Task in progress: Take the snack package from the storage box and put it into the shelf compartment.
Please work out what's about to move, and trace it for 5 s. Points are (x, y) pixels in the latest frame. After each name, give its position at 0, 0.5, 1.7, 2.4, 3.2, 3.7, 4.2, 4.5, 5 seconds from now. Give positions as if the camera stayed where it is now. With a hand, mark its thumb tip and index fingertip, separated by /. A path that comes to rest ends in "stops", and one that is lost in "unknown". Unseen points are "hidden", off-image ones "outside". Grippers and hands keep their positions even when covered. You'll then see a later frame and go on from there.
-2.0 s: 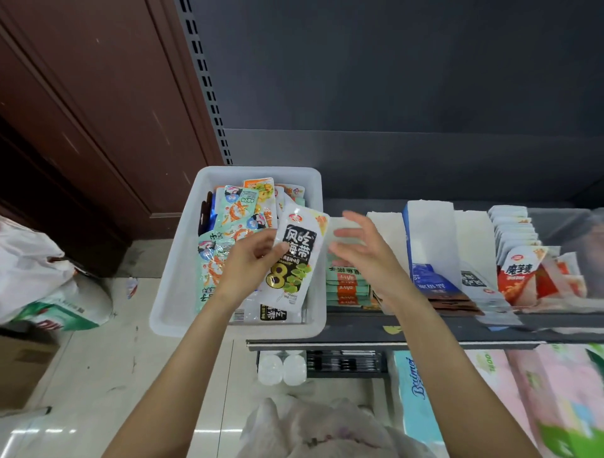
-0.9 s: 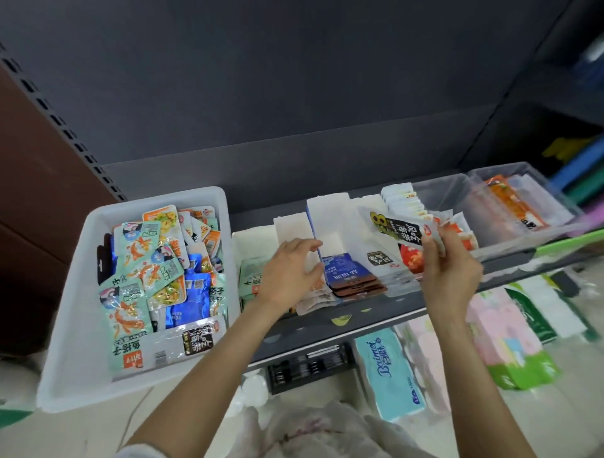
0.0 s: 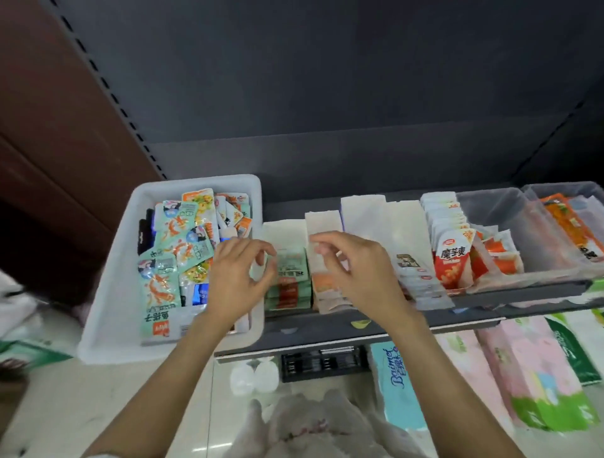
blue snack packet: (199, 294) (199, 294) (206, 257) (336, 241) (362, 266) (370, 268) stops
white seaweed snack packet: (189, 323) (189, 323) (189, 323) (189, 323) (189, 323) (189, 323) (198, 323) (183, 280) (242, 265)
left hand: (272, 256)/(271, 254) (189, 289)/(182, 259) (203, 262)/(188, 237) (271, 256)/(270, 248) (347, 259)/(342, 228) (197, 264)/(196, 254) (178, 294)/(177, 271) (193, 295)/(198, 267) (244, 250)/(256, 244)
right hand: (323, 246)/(310, 236) (225, 263)/(224, 253) (229, 281)/(230, 257) (369, 229)/(374, 229) (383, 283)/(368, 274) (255, 261)/(233, 252) (210, 310)/(211, 305) (197, 273)/(205, 255) (276, 246)/(275, 245)

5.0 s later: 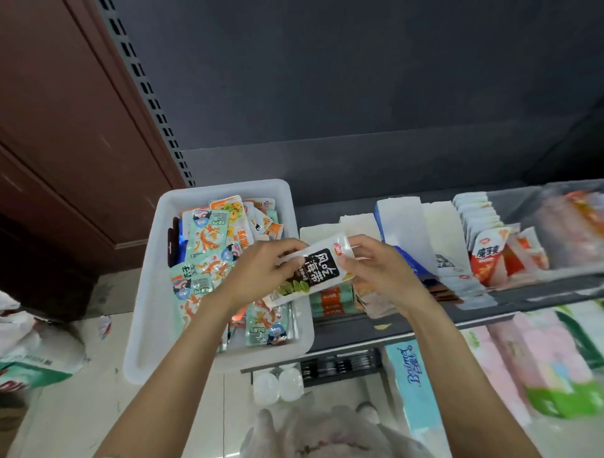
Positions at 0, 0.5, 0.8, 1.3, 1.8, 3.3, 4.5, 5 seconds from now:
white seaweed snack packet: (310, 271) (473, 225) (489, 244) (453, 259) (454, 267) stops
green fish snack packet: (267, 321) (267, 321) (267, 321) (267, 321) (267, 321) (363, 240) (330, 271) (330, 271)
green fish snack packet: (191, 291) (191, 291) (191, 291) (191, 291) (191, 291) (191, 291) (191, 291) (199, 323)
left hand: (302, 256)/(312, 249) (403, 222)/(409, 201) (435, 249)/(423, 222) (437, 245)/(433, 221) (248, 278)/(244, 263) (321, 245)/(325, 234) (207, 292)/(201, 266) (208, 288)/(213, 272)
right hand: (338, 251)/(334, 250) (510, 237)/(513, 239) (525, 251)/(524, 246) (475, 265)/(462, 248) (288, 272)/(272, 267) (385, 238)/(380, 236) (251, 277)/(241, 266) (222, 291)/(224, 264)

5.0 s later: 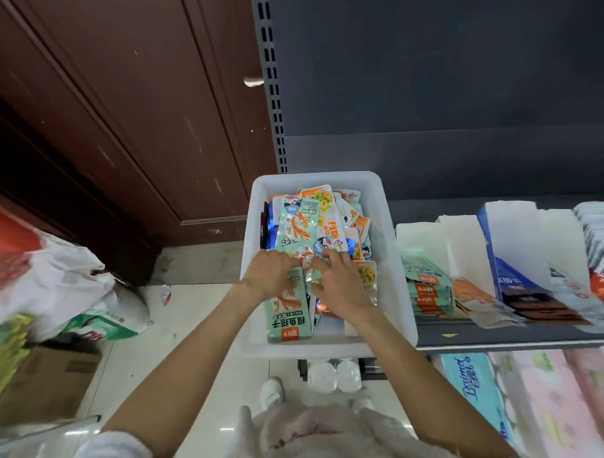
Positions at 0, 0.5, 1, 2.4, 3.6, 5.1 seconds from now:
green fish snack packet: (288, 307) (353, 249) (460, 241) (423, 268) (423, 268) hidden
green fish snack packet: (298, 225) (298, 225) (298, 225) (306, 237) (509, 235) (424, 265)
white and orange snack packet: hidden hidden (322, 283) (322, 283) (322, 283) (315, 293)
left hand: (297, 274)/(300, 259) (333, 233)/(331, 222) (412, 265)/(391, 231) (302, 254)/(287, 226) (408, 233)/(409, 219) (309, 291)/(300, 259)
right hand: (311, 279)/(312, 253) (380, 264)/(383, 250) (492, 249)/(491, 245) (318, 249)/(322, 233) (544, 238)/(548, 232) (331, 286)/(331, 265)

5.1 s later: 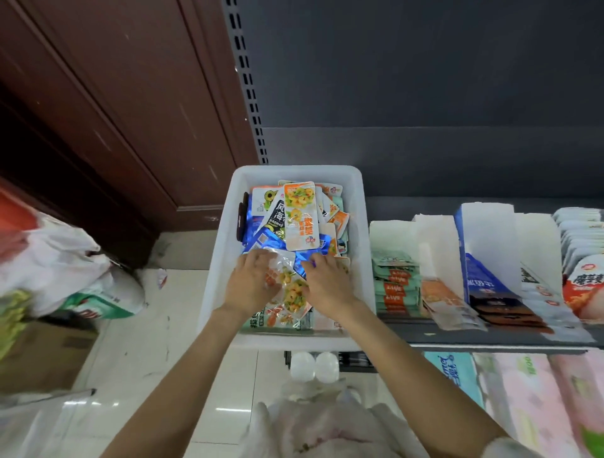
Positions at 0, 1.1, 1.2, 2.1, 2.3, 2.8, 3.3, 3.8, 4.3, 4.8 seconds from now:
white and orange snack packet: (288, 286) (436, 281) (465, 278) (440, 290) (439, 289) (437, 288) (437, 288) (437, 288) hidden hidden
white and orange snack packet: (301, 215) (301, 215) (301, 215) (301, 215) (301, 215) (306, 203) (444, 257) (499, 246) (440, 288) (438, 282)
white and orange snack packet: (327, 319) (327, 319) (327, 319) (327, 319) (327, 319) (327, 319) (327, 319) (327, 319) (327, 319) (332, 301)
left hand: (280, 283)/(274, 252) (426, 282)/(423, 276) (458, 276)/(461, 258) (408, 257)/(413, 236) (321, 233)/(322, 221) (287, 229)/(286, 208) (405, 229)/(420, 218) (481, 247)/(479, 239) (434, 279)/(444, 267) (314, 278)/(300, 272)
right hand: (301, 280)/(304, 259) (449, 279)/(459, 256) (497, 277)/(504, 267) (475, 290)/(446, 274) (405, 248)/(389, 237) (313, 223)/(318, 212) (483, 225)/(478, 226) (555, 244)/(548, 230) (465, 300)/(453, 282) (334, 261)/(319, 245)

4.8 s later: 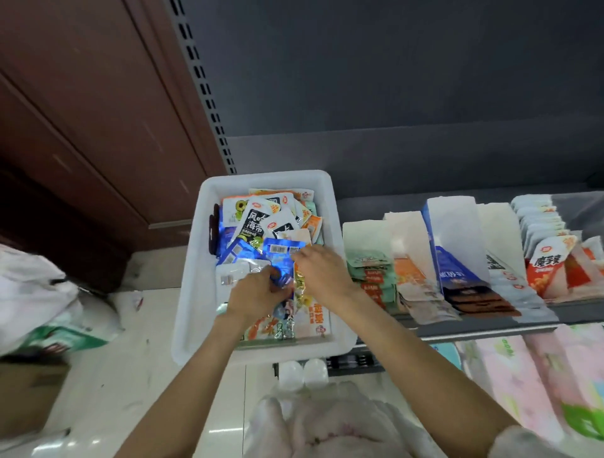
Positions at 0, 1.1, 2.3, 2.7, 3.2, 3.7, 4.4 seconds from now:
green fish snack packet: (264, 328) (264, 328) (264, 328) (257, 330) (304, 252) (394, 231) (370, 263)
white and orange snack packet: (311, 307) (423, 235) (407, 262) stops
left hand: (291, 285)/(277, 281) (409, 219)/(415, 220) (280, 301)/(275, 282) (267, 310)/(266, 286) (296, 239)/(289, 230) (384, 232)/(373, 226) (344, 255)/(347, 240)
right hand: (310, 266)/(293, 252) (436, 251)/(446, 246) (299, 284)/(291, 278) (273, 303)/(274, 298) (327, 264)/(324, 264) (406, 228)/(404, 217) (385, 256)/(375, 246)

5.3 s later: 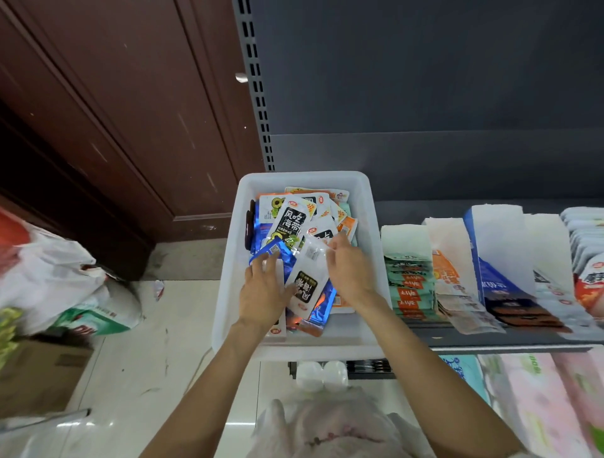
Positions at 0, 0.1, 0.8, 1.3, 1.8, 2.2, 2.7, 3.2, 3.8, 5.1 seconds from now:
white seaweed snack packet: (309, 276) (324, 262) (383, 264) outside (557, 278) (545, 276) (546, 279) (546, 279) (546, 279) hidden
white seaweed snack packet: (276, 323) (276, 323) (276, 323) (276, 323) (276, 323) (276, 323) (275, 313) (275, 303) (314, 243) (583, 277)
left hand: (296, 281)/(276, 250) (300, 268)/(280, 242) (377, 262)/(370, 244) (599, 264)/(582, 271) (562, 252)/(563, 252) (546, 274)/(552, 260) (310, 277)/(310, 263) (287, 288)/(269, 253) (304, 239)/(297, 216) (491, 261)/(481, 231)
right hand: (330, 246)/(331, 243) (349, 241)/(353, 243) (390, 320)/(384, 273) outside (588, 270)/(579, 256) (577, 288)/(573, 277) (404, 284)/(387, 279) (293, 284)/(290, 266) (333, 273)/(337, 263) (581, 281)/(573, 258)

